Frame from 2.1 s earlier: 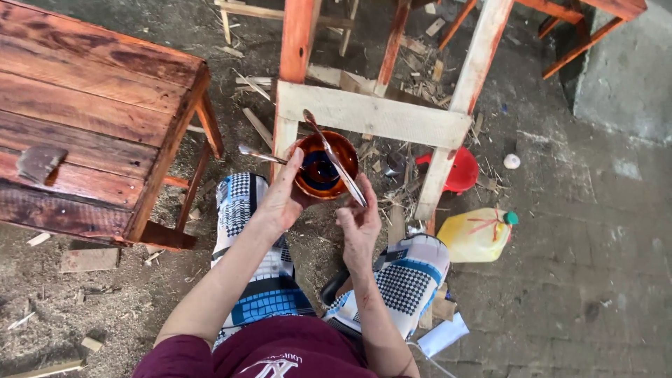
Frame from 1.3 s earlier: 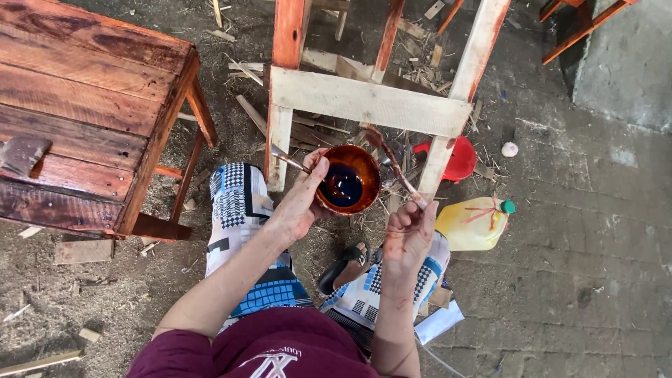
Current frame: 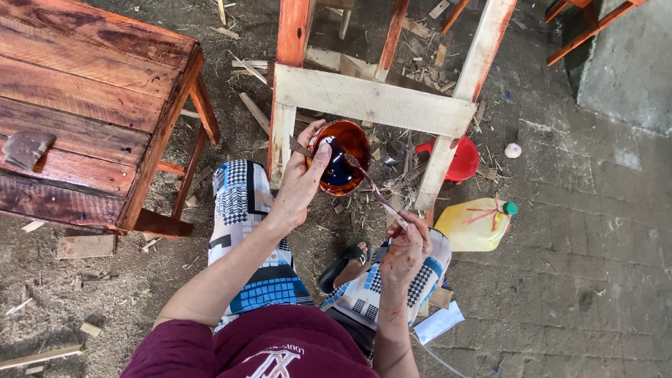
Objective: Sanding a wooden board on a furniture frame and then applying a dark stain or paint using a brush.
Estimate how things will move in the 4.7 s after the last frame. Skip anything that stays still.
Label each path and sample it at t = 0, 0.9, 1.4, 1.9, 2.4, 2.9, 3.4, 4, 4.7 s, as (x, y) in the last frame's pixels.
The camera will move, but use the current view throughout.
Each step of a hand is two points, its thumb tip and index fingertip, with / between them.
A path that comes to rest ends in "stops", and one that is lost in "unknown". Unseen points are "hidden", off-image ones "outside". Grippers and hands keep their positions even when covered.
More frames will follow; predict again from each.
thin blue-grey handled brush: (302, 150) (299, 149) (298, 148) (297, 147) (294, 144) (289, 142) (286, 141) (291, 141) (284, 138)
right hand: (409, 226)/(403, 216) (411, 215)/(410, 210) (415, 213)/(412, 221) (421, 219)/(408, 210) (407, 220)/(405, 208) (396, 218)/(398, 211) (386, 217)/(392, 214) (393, 217)/(388, 208) (386, 215)/(388, 206)

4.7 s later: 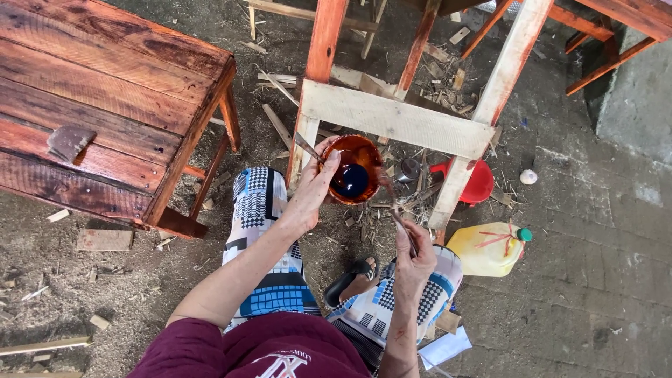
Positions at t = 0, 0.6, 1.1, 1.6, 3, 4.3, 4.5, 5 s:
orange bowl of dark stain: (352, 169) (348, 166) (341, 164) (294, 159) (281, 171) stops
white-handled toothbrush: (396, 208) (385, 202) (373, 195) (366, 145) (445, 176) (379, 164) (405, 171) (407, 166)
thin blue-grey handled brush: (308, 148) (305, 146) (297, 144) (242, 150) (223, 171) stops
left hand: (338, 149)/(341, 139) (331, 147)/(333, 138) (324, 143)/(325, 131) (273, 145)/(276, 136) (256, 162)/(274, 162) (262, 161)/(270, 158) stops
right hand: (401, 230)/(402, 222) (405, 226)/(385, 224) (385, 221)/(378, 218) (369, 170)/(363, 170) (427, 188)/(426, 187) (365, 184)/(367, 186) (390, 196)/(392, 197) (392, 185)/(395, 174)

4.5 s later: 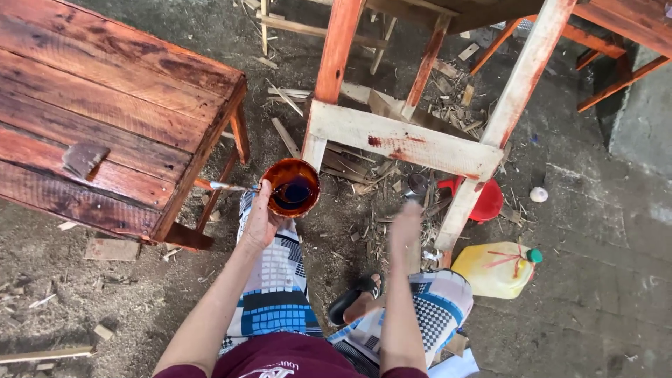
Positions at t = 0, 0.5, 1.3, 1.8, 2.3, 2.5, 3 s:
white-handled toothbrush: (413, 189) (414, 184) (456, 189) (387, 162) (477, 174) (413, 161) (369, 166)
right hand: (397, 214)/(399, 214) (399, 203)/(402, 192) (425, 211)/(438, 198) (375, 187)/(382, 187) (456, 200)/(471, 188) (395, 189)/(398, 193) (353, 186)/(357, 189)

